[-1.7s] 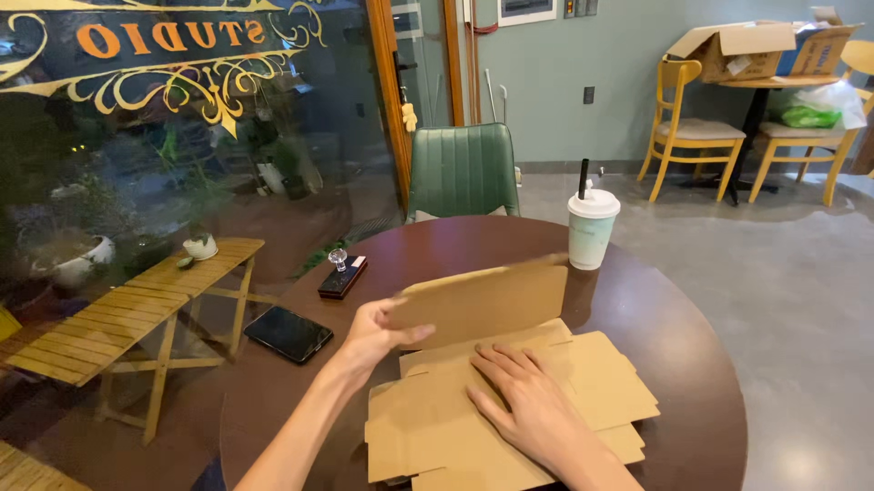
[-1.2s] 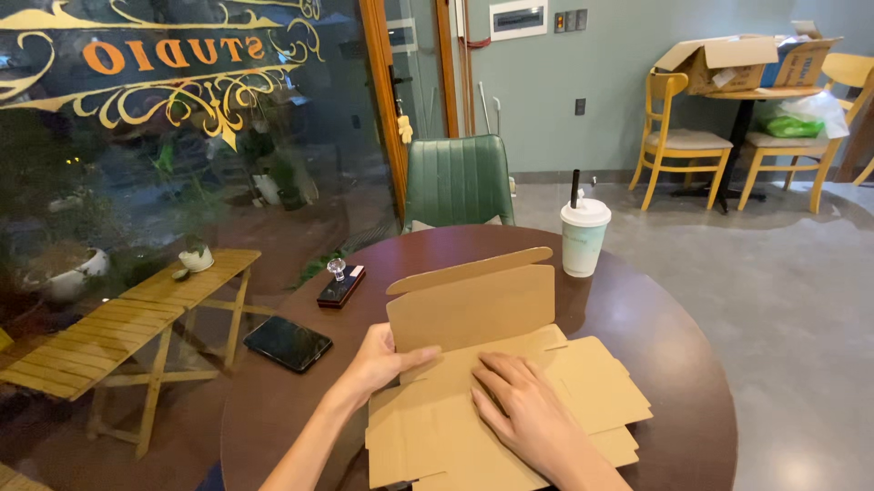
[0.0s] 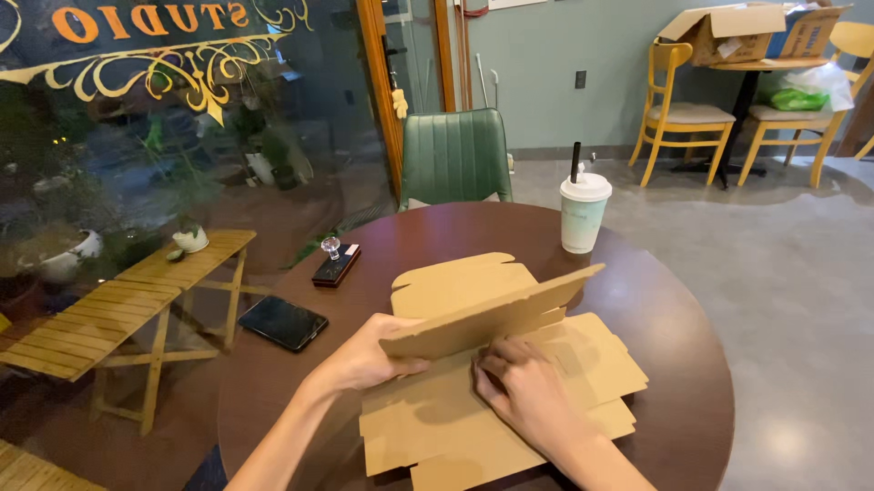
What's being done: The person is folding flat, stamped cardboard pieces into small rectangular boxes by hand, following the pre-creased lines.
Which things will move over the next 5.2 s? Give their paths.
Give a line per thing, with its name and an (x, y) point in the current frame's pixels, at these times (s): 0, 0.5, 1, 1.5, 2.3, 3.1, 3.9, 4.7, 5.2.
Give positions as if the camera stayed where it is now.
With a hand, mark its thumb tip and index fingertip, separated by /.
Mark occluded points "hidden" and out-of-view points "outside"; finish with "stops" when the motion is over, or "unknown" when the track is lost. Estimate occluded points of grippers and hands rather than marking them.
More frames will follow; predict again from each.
left hand: (431, 362)/(451, 335) (415, 317)/(371, 261) (481, 405)/(500, 380) (470, 388)/(493, 372) outside/(450, 426) (437, 477)/(465, 457) (427, 429)/(451, 446) (425, 415)/(459, 412) (434, 450)/(442, 447)
right hand: (475, 371)/(485, 376) (475, 432)/(478, 406) (497, 456)/(503, 439) (488, 419)/(501, 422) (607, 438)/(565, 420) outside/(522, 452) (538, 475)/(523, 433) stops

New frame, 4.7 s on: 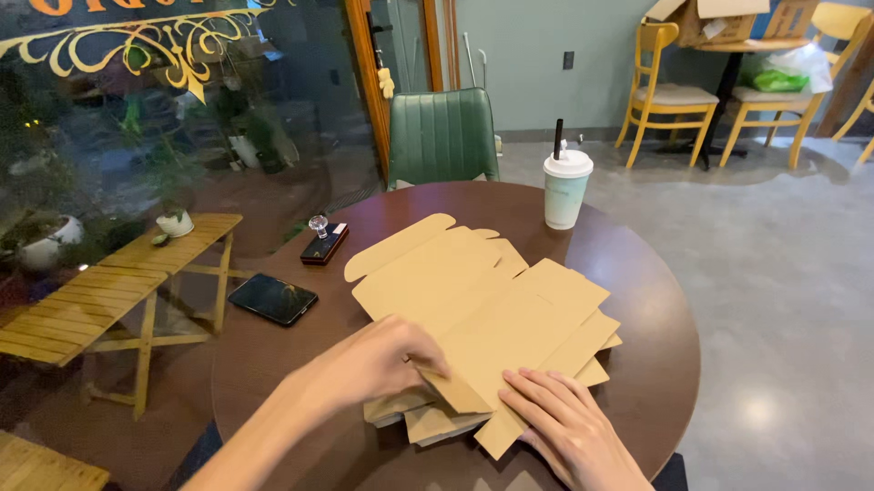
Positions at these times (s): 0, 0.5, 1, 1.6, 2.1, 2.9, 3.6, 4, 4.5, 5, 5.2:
left hand: (409, 378)/(441, 375) (417, 409)/(425, 406) (430, 406)/(442, 396) (434, 417)/(418, 409) (548, 366)/(536, 340) (554, 368)/(548, 328) (556, 371)/(549, 329) (555, 371)/(549, 327) (567, 380)/(569, 337) (575, 398)/(585, 349) (572, 401)/(583, 349)
right hand: (516, 430)/(502, 390) (519, 430)/(501, 392) (518, 429)/(501, 391) (512, 436)/(501, 392) (567, 303)/(609, 264) (573, 318)/(552, 305) (597, 314)/(557, 285) (584, 298)/(571, 281) (608, 307)/(625, 331) (599, 337)/(611, 332) (594, 343)/(597, 348)

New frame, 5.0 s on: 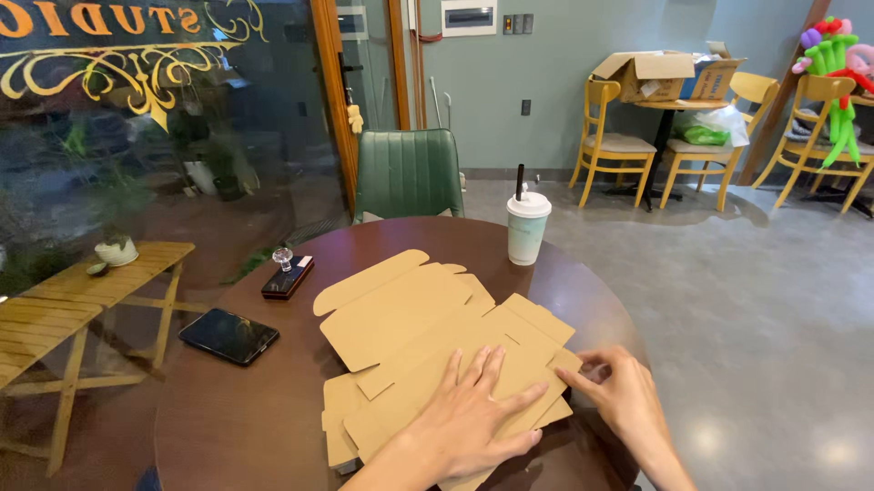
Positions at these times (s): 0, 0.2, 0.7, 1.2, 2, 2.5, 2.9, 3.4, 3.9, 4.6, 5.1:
brown cardboard box blank: (429, 352) (430, 354) (426, 350) (426, 354) (426, 367) (419, 369) (413, 372) (421, 372) (420, 373) (426, 412) (426, 414)
left hand: (538, 434)/(547, 384) (536, 437)/(545, 384) outside/(490, 436) outside/(461, 436) (463, 474)/(460, 453) (451, 462)/(458, 448) (441, 469)/(457, 454) (398, 475)/(413, 422) (370, 422)/(365, 393) outside/(403, 471) (386, 465)/(402, 472)
right hand: (559, 371)/(570, 366) (555, 378)/(558, 382) (570, 385)/(572, 360) (464, 468)/(483, 470) (495, 332)/(495, 332) (452, 313)/(482, 309) (468, 324)/(447, 308) (462, 304)/(466, 312) (464, 305)/(467, 308) (450, 348)/(440, 337) (451, 351)/(441, 339)

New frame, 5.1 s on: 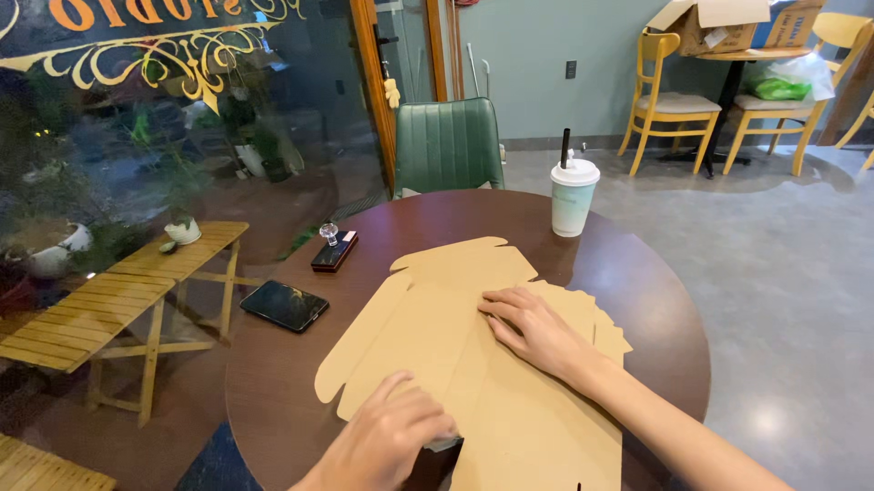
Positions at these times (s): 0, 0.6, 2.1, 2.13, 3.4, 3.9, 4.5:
brown cardboard box blank: (466, 381) (465, 375) (469, 364) stops
left hand: (428, 426)/(444, 433) (435, 458)/(422, 433) (388, 426)/(390, 403) (395, 439)/(392, 403) (322, 398)/(347, 378) (331, 377)/(335, 389) (338, 368)/(321, 347)
right hand: (491, 320)/(480, 309) (490, 321)/(478, 308) (436, 315)/(466, 285) (436, 314)/(466, 284) (405, 298)/(401, 268) (387, 308)/(380, 278) (401, 284)/(401, 285)

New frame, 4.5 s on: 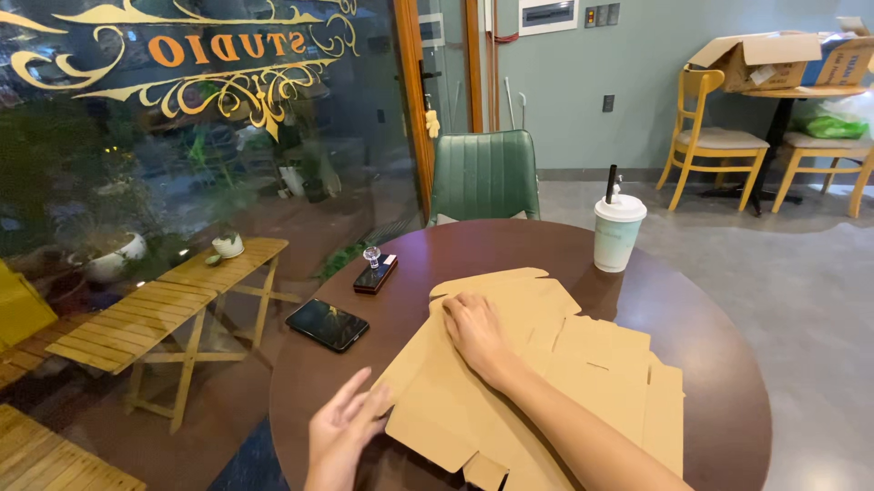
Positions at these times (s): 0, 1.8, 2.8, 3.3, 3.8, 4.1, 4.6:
brown cardboard box blank: (516, 396) (499, 359) (477, 349) (477, 345) (470, 352) (476, 347) (475, 347)
left hand: (388, 391)/(370, 369) (486, 420)/(468, 385) (475, 405)/(471, 387) (477, 404)/(444, 357) (468, 396)/(445, 359) stops
right hand: (447, 311)/(446, 312) (581, 374)/(586, 324) (591, 352)/(564, 310) (541, 390)/(553, 321) (548, 384)/(541, 345) (548, 388)/(538, 361) (546, 392)/(534, 376)

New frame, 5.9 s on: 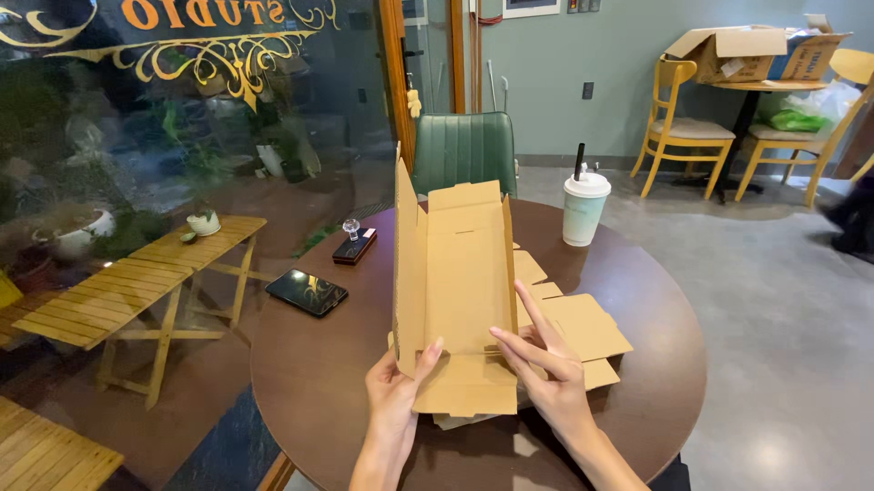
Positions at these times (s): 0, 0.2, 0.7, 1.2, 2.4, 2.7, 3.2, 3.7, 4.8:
brown cardboard box blank: (437, 289) (433, 287) (429, 287) (427, 276) (453, 244) (471, 245) (465, 248) (483, 242) (455, 251)
left hand: (439, 347)/(432, 332) (436, 346)/(433, 338) (426, 341)/(424, 333) (408, 336)/(398, 313) (449, 298)/(439, 272) (453, 314)/(428, 282) (441, 315)/(416, 284) (448, 313)/(434, 273) (460, 314)/(446, 299)
right hand: (504, 346)/(493, 328) (504, 348)/(489, 329) (487, 428)/(485, 323) (508, 349)/(507, 323) (505, 315)/(514, 281) (507, 318)/(508, 286) (498, 325)/(493, 293) (508, 324)/(503, 304) (499, 341)/(496, 316)

